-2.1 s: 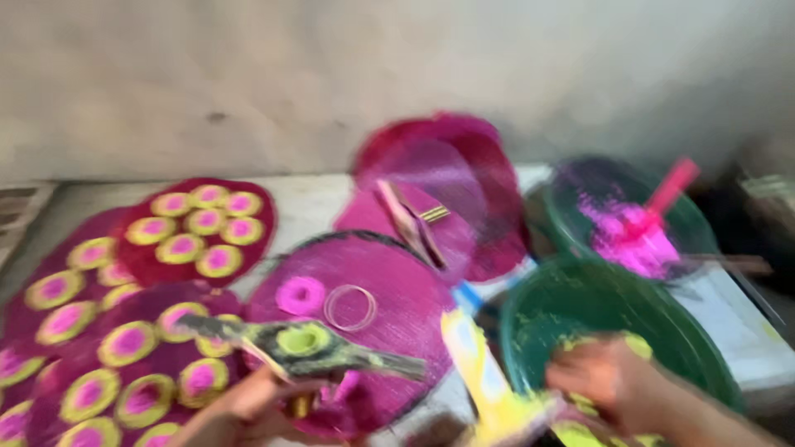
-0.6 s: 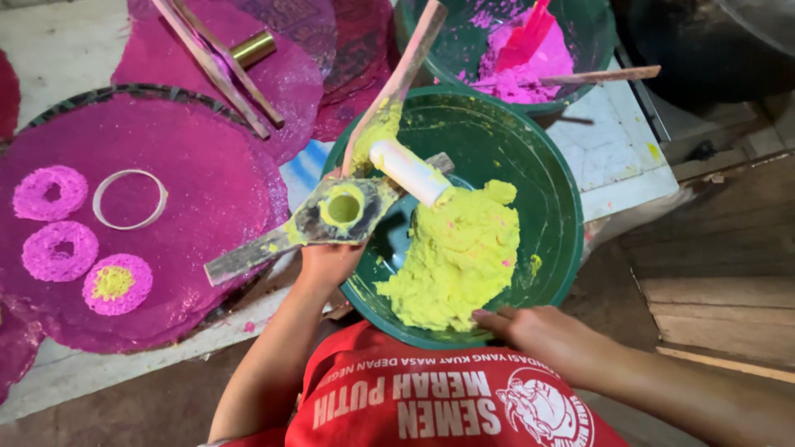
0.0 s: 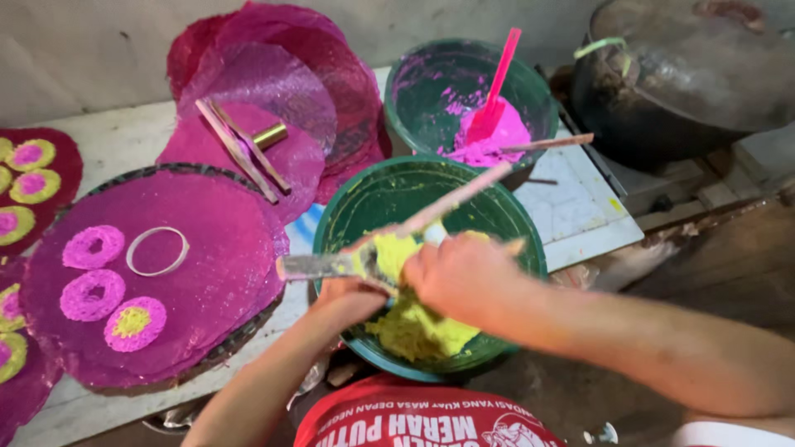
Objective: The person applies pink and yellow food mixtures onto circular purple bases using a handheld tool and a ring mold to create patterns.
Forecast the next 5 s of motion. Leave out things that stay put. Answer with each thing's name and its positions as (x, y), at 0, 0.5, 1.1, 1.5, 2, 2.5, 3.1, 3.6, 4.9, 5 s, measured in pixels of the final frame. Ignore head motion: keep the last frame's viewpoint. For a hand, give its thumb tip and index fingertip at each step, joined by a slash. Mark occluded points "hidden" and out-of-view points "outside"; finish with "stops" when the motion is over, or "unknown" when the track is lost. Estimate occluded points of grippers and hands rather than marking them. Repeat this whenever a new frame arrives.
wooden dough press with brass nozzle and yellow residue: (383, 252) (376, 247) (387, 242) (365, 196) (370, 171) (353, 200) (125, 364) (20, 270) (85, 216) (78, 218)
wooden spatula with yellow dough residue: (460, 255) (474, 262) (466, 264) (429, 219) (430, 241) (456, 299) stops
left hand: (406, 277)/(406, 235) (391, 271)/(387, 228) (398, 251)/(393, 208) (371, 200)/(353, 166) (378, 191)/(325, 135) (346, 262)/(354, 244) (187, 375)/(181, 355) outside outside outside
right hand: (439, 276)/(437, 264) (455, 281)/(446, 266) (441, 279)/(429, 259) (438, 242)/(422, 199) (439, 250)/(428, 226) (439, 250)/(457, 175) (99, 390)/(0, 360) (117, 250)/(125, 300) (149, 209)/(193, 241) (136, 216)/(182, 250)

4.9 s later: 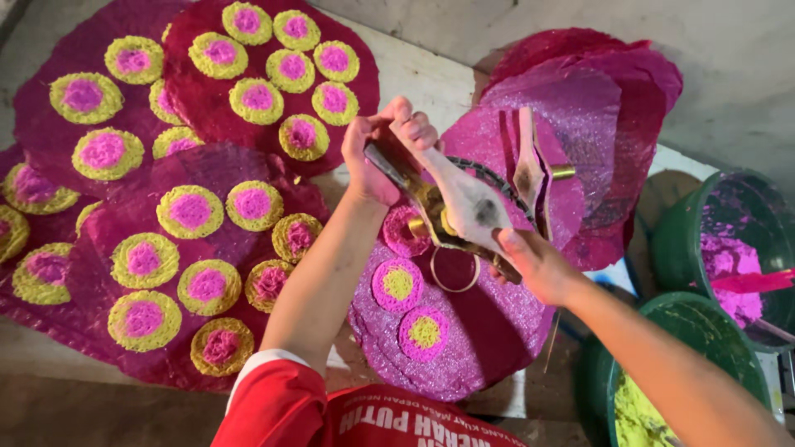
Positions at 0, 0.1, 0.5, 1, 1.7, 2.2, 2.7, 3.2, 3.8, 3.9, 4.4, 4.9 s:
wooden dough press with brass nozzle and yellow residue: (457, 214) (448, 210) (445, 209) (635, 306) (655, 380) (609, 336) (556, 307) (454, 263) (438, 254) (441, 243) (431, 254) (449, 238)
white ring mold: (456, 267) (456, 267) (456, 267) (461, 261) (450, 190) (399, 246) (403, 257) (399, 269) stops
round woven tray lined with purple mesh: (450, 283) (450, 283) (450, 283) (450, 283) (446, 274) (455, 266) (459, 259) stops
left hand: (373, 117)/(399, 114) (365, 115)/(390, 122) (349, 91)/(405, 111) (463, 231)/(457, 221) (419, 175)/(415, 169) (374, 290)/(343, 252) (401, 300)/(405, 260) (345, 162)/(385, 185) (334, 170)/(363, 190) (342, 157)/(370, 180) (332, 163)/(356, 192) (381, 184)/(414, 195)
right hand: (506, 233)/(484, 258) (495, 235)/(476, 265) (500, 239)/(465, 260) (683, 389)/(578, 309) outside/(601, 366) (638, 424)/(558, 331) (597, 386)/(516, 325) (504, 267)/(480, 305) (482, 266)/(468, 280) (483, 259)/(468, 264) (471, 264)/(459, 283) (498, 257)/(487, 276)

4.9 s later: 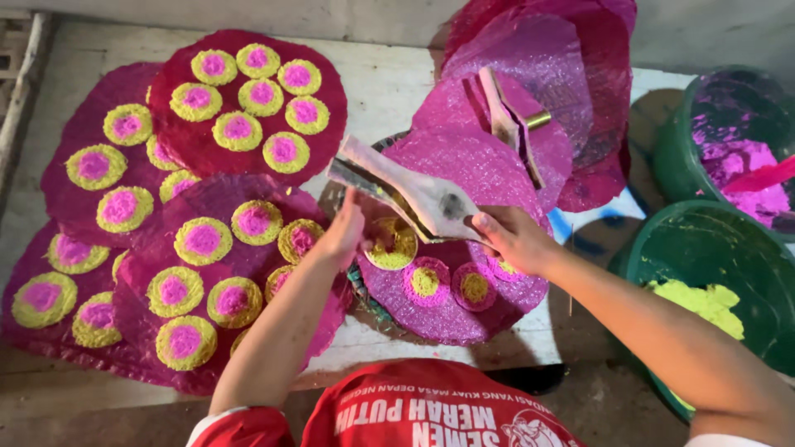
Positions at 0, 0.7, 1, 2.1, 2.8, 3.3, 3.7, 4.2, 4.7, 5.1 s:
wooden dough press with brass nozzle and yellow residue: (429, 209) (540, 221) (595, 246) (520, 302) (689, 311) (629, 262) (667, 266) (719, 273) (714, 270) (632, 237)
wooden spatula with yellow dough residue: (755, 361) (755, 361) (755, 361) (755, 361) (755, 361) (752, 338) (697, 308) (672, 340) (663, 334) (724, 329)
white ring mold: (390, 243) (393, 239) (418, 185) (444, 184) stops
left hand: (350, 173)/(389, 178) (399, 271)/(368, 188) (432, 224)/(401, 128) (566, 359)/(561, 347) (677, 347)/(684, 318) (641, 297)/(635, 274) (680, 290)/(665, 248) (731, 290)/(721, 250) (724, 291)/(712, 247) (653, 271)/(626, 223)
right hand: (477, 214)/(476, 236) (584, 271)/(518, 267) (616, 307)/(553, 283) (758, 446)/(772, 423) outside outside (753, 334)/(736, 321) (737, 367)/(712, 353) (722, 363)/(690, 330) (765, 350)/(743, 335)

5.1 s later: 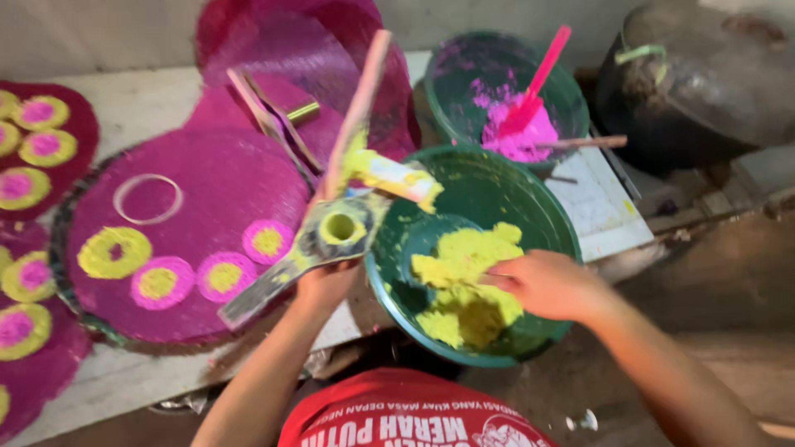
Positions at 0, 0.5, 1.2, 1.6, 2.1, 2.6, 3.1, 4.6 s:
wooden dough press with brass nozzle and yellow residue: (345, 211) (240, 239) (91, 262) (72, 259) (42, 280) (13, 273) (11, 252) (175, 225)
wooden spatula with yellow dough residue: (494, 278) (304, 209) (114, 252) (98, 254) (70, 249) (6, 218) (35, 241) (447, 317)
left hand: (372, 238)/(343, 200) (244, 266)/(220, 200) (102, 281)/(64, 223) (97, 280)/(84, 256) (62, 277)/(31, 224) (29, 275)/outside (25, 258)/(44, 258) (188, 262)/(197, 245)
right hand: (498, 285)/(488, 278) (305, 228)/(295, 222) (61, 284)/(44, 267) (107, 269)/(74, 239) (101, 269)/(78, 244) (65, 242)/(58, 213) (100, 259)/(72, 238) (438, 317)/(451, 293)

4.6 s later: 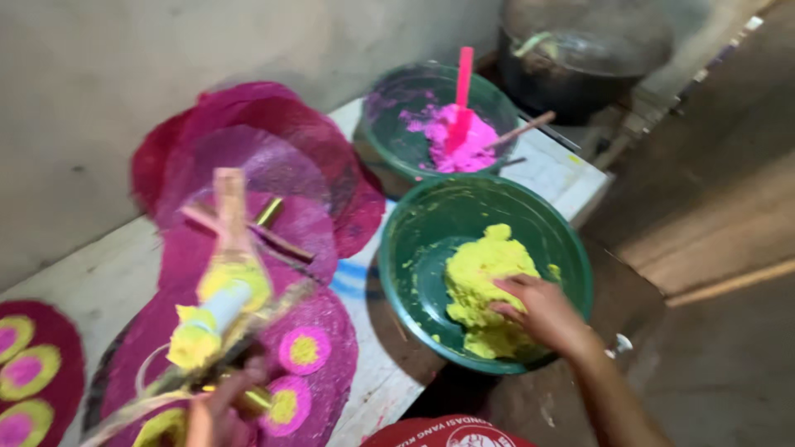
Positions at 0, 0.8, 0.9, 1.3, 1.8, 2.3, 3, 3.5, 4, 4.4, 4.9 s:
wooden dough press with brass nozzle and yellow residue: (214, 341) (330, 436) outside (242, 407) (285, 313) (228, 348) outside (175, 390) (171, 401) (152, 393) (168, 373)
wooden spatula with yellow dough residue: (507, 304) hidden hidden hidden hidden (526, 318) stops
white ring mold: (161, 370) (161, 370) (161, 370) (161, 370) (196, 354) (180, 415) outside stops
round woven tray lined with purple mesh: (224, 385) (224, 385) (224, 385) (224, 385) (247, 354) (184, 399) stops
left hand: (243, 370)/(243, 350) (356, 437)/(355, 409) (338, 442)/(338, 404) outside/(226, 391) (176, 397)/(161, 390) outside/(181, 435) outside outside/(11, 428) (24, 442)/(43, 422) outside/(13, 412) (29, 407)/(53, 387)
right hand: (494, 307)/(492, 281) outside outside/(255, 427) outside/(266, 408) (326, 397)/(299, 341) (254, 441)/(248, 374) (231, 412)/(261, 438) (244, 328)/(291, 346) (214, 366)/(252, 373) (198, 370)/(242, 371) (211, 349)/(257, 361)

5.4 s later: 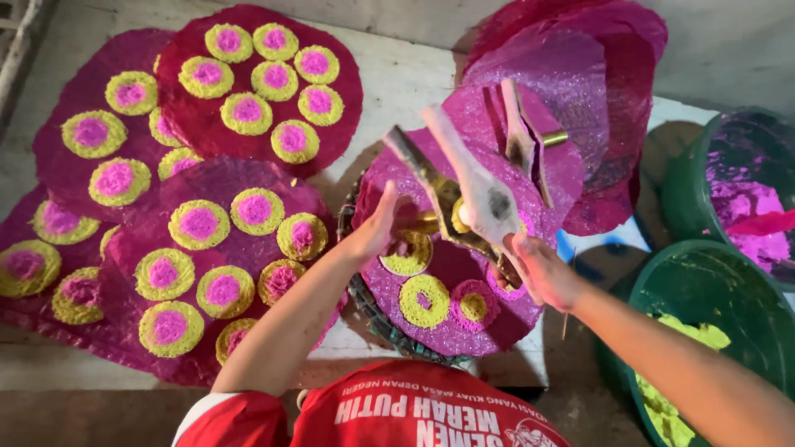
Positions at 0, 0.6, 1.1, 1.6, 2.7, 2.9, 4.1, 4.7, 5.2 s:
wooden dough press with brass nozzle and yellow residue: (470, 209) (567, 244) (550, 282) (559, 290) (456, 256) (445, 224) (445, 209) (465, 191) (522, 205)
white ring mold: (405, 250) (410, 248) (407, 246) (414, 191) (407, 247) stops
left hand: (389, 184)/(429, 216) (404, 287)/(420, 260) (402, 280)/(415, 209) (373, 184)/(372, 155) (346, 151)/(410, 156) (331, 136)/(364, 156) (353, 138)/(371, 157) (394, 169)/(408, 173) (406, 272)/(406, 187)
right hand: (522, 237)/(487, 257) (609, 297)/(508, 280) (554, 322)/(514, 337) (560, 331)/(511, 338) (512, 260)/(473, 279) (494, 232)/(477, 256) (484, 224)/(476, 238) (503, 220)/(486, 233) (571, 261)/(507, 251)

